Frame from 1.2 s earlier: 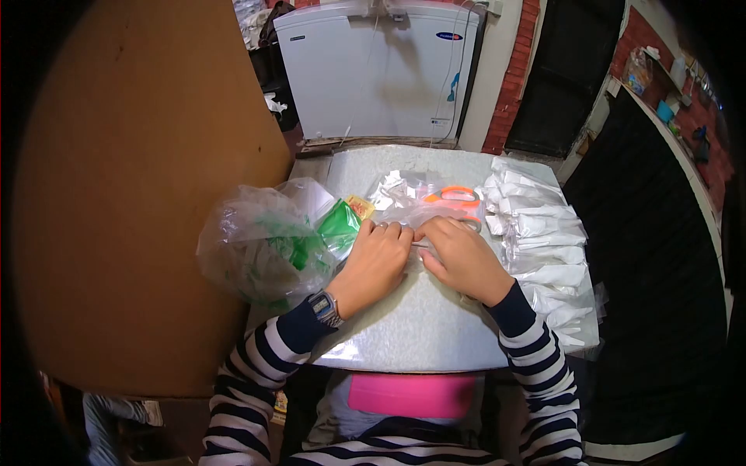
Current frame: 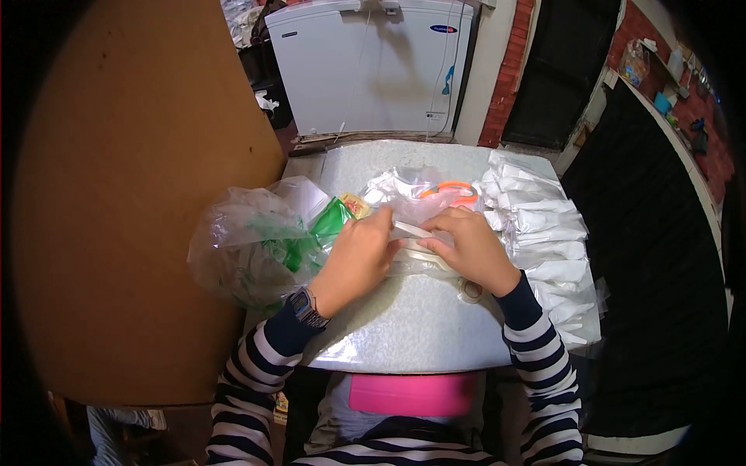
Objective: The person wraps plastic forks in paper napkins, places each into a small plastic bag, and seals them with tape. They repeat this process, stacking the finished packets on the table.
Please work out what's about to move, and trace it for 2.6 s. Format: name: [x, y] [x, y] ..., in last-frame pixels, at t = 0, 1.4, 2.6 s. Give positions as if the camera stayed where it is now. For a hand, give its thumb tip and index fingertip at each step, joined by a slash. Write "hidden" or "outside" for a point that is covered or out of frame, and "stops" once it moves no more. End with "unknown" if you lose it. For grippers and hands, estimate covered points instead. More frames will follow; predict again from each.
white plastic fork: [413, 230] [481, 185] [459, 145]
clear plastic bag with green print: [262, 245] [289, 242] [279, 246]
left hand: [398, 245]/[390, 232] [281, 250]/[290, 231] [285, 250]/[287, 231]
right hand: [425, 245]/[426, 231] [488, 174]/[477, 168] [451, 191]/[444, 183]

